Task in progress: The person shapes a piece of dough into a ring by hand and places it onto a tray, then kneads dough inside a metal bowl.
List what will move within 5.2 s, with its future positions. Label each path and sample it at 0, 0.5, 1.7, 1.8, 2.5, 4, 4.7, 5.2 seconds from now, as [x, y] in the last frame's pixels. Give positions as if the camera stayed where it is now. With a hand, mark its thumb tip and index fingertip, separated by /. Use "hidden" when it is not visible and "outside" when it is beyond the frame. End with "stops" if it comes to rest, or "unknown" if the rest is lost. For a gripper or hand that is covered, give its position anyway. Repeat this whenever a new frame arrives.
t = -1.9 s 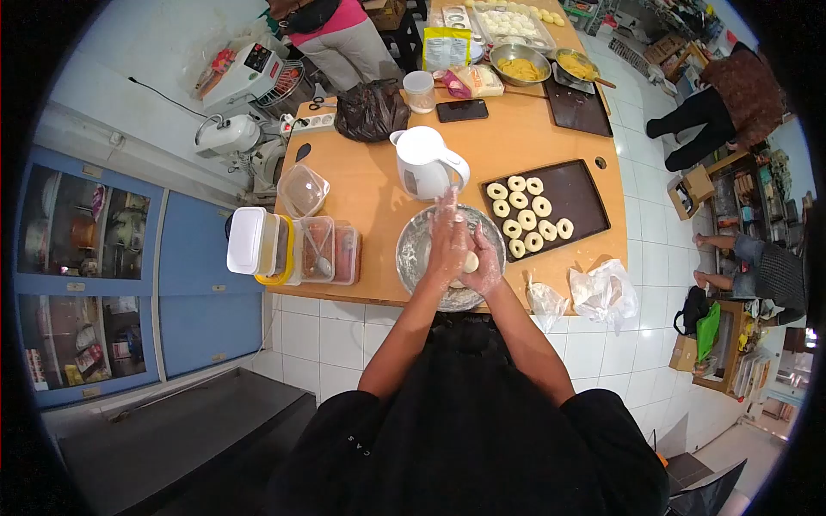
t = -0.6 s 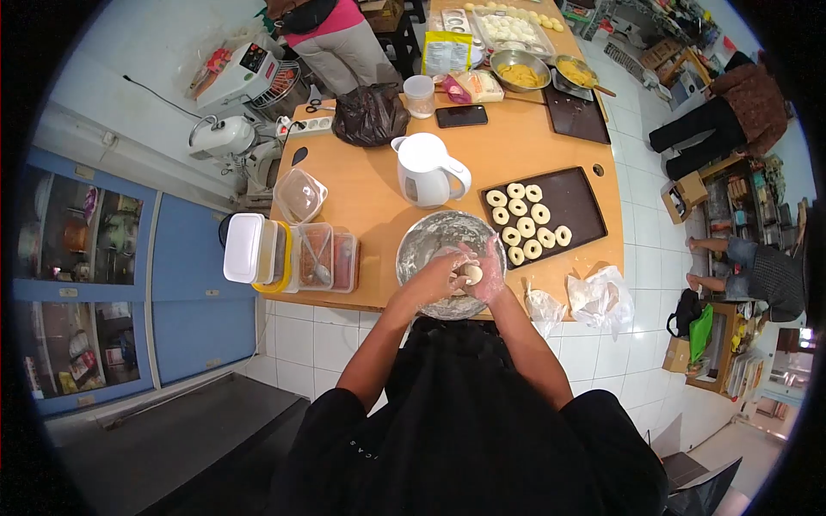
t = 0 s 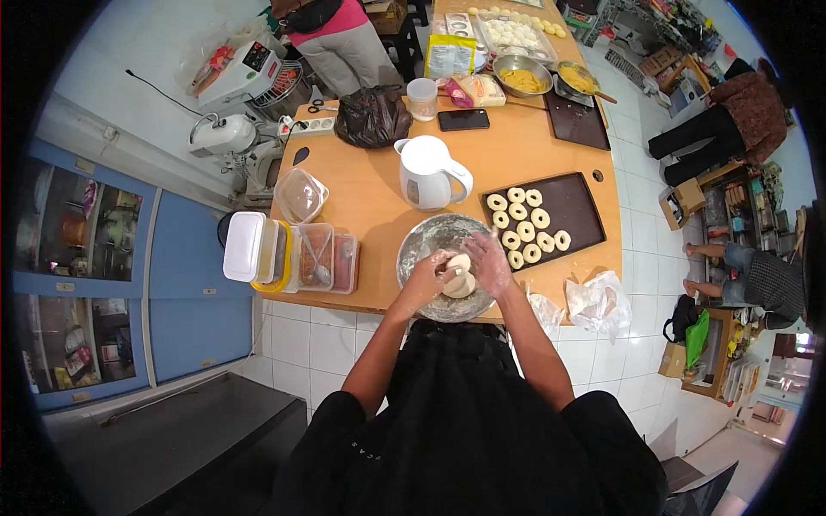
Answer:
small piece of dough: [458, 264] [458, 272] [459, 276] [458, 275] [461, 272] [458, 274] [460, 274] [466, 283]
left hand: [459, 273]/[459, 258] [456, 276]/[457, 267] [454, 280]/[455, 271] [453, 279]/[456, 271] [454, 273]/[456, 269] [459, 281]/[451, 277] [456, 282]/[453, 270] [458, 283]/[460, 270]
right hand: [495, 230]/[472, 234] [464, 271]/[463, 263] [469, 271]/[460, 260] [470, 271]/[462, 259] [474, 270]/[468, 253] [462, 277]/[465, 262] [465, 279]/[467, 265] [463, 281]/[466, 271]

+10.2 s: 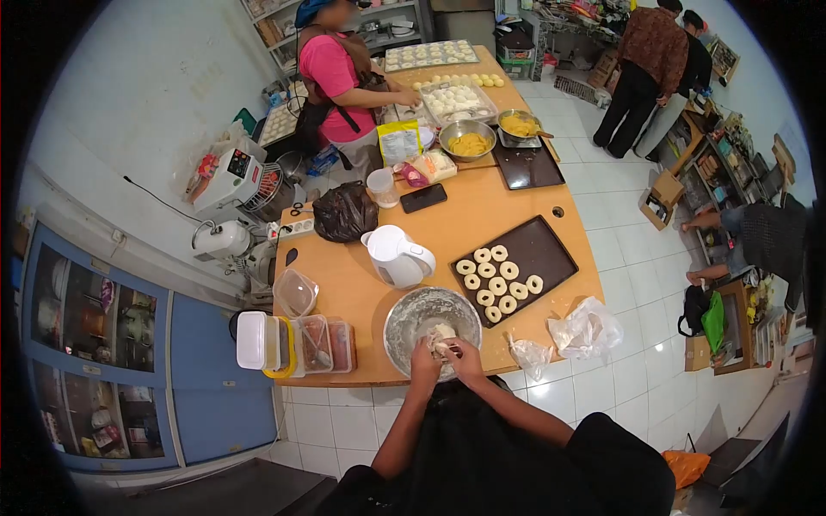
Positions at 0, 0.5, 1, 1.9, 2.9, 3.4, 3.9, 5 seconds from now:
small piece of dough: [440, 347] [435, 350] [417, 348] [427, 340] [424, 341] [424, 343] [426, 344] [429, 348]
left hand: [440, 349]/[437, 335] [430, 350]/[430, 339] [417, 348]/[419, 339] [423, 346]/[423, 338] [422, 342]/[425, 335] [423, 343]/[426, 339] [423, 345]/[423, 340] [426, 350]/[431, 343]
right hand: [443, 350]/[443, 340] [441, 353]/[442, 345] [425, 351]/[425, 346] [427, 341]/[429, 334] [427, 345]/[426, 335] [426, 342]/[425, 335] [427, 342]/[427, 336] [434, 341]/[433, 338]

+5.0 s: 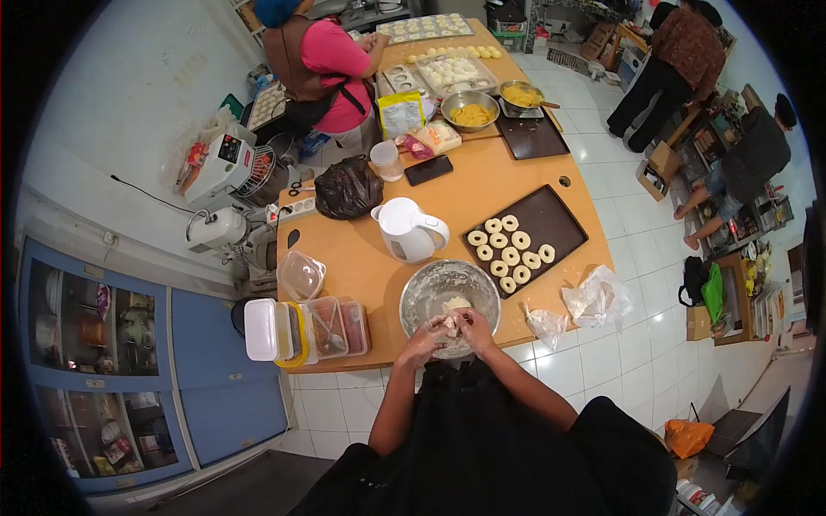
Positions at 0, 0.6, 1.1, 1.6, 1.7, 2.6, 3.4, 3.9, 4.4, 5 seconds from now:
left hand: [449, 325]/[452, 317] [436, 311]/[447, 306] [440, 319]/[443, 309] [438, 321]/[439, 309] [437, 321]/[440, 310] [439, 323]/[443, 312] [438, 324]/[438, 315] [435, 323]/[441, 321] [440, 329]/[439, 316] [438, 327]/[431, 319]
right hand: [454, 315]/[452, 312] [456, 307]/[450, 310] [457, 311]/[447, 313] [452, 319]/[444, 320] [453, 318]/[443, 317] [454, 318]/[442, 312] [446, 320]/[443, 318] [442, 319]/[441, 326] [444, 322]/[440, 321] [439, 326]/[439, 320]

